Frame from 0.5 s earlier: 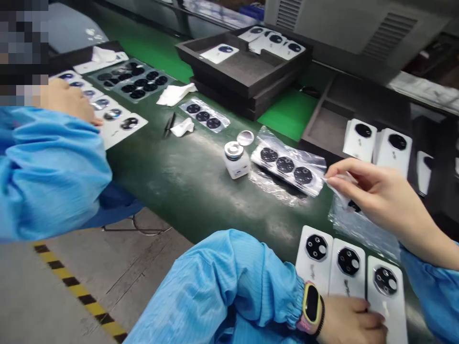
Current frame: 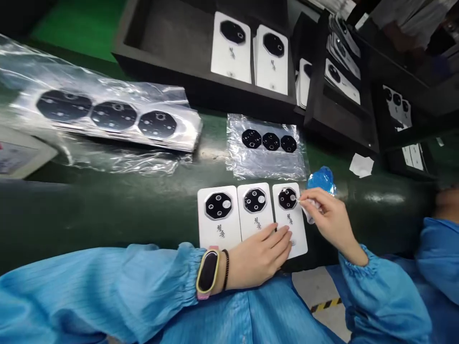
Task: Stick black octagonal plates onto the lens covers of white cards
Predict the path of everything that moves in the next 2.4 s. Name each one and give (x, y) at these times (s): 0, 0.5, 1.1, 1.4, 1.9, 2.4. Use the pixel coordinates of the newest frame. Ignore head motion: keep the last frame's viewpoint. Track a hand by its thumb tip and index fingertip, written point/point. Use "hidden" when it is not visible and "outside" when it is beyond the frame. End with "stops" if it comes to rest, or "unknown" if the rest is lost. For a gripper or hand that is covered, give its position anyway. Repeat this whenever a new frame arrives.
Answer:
small white wiping cloth: (307, 205) (291, 201) (289, 201) (297, 198) (281, 197) (281, 197)
right hand: (301, 195)/(297, 201) (295, 204)/(287, 202) (296, 204)/(285, 203) (299, 198)/(292, 199) (289, 198)/(278, 197) (289, 197)/(279, 199)

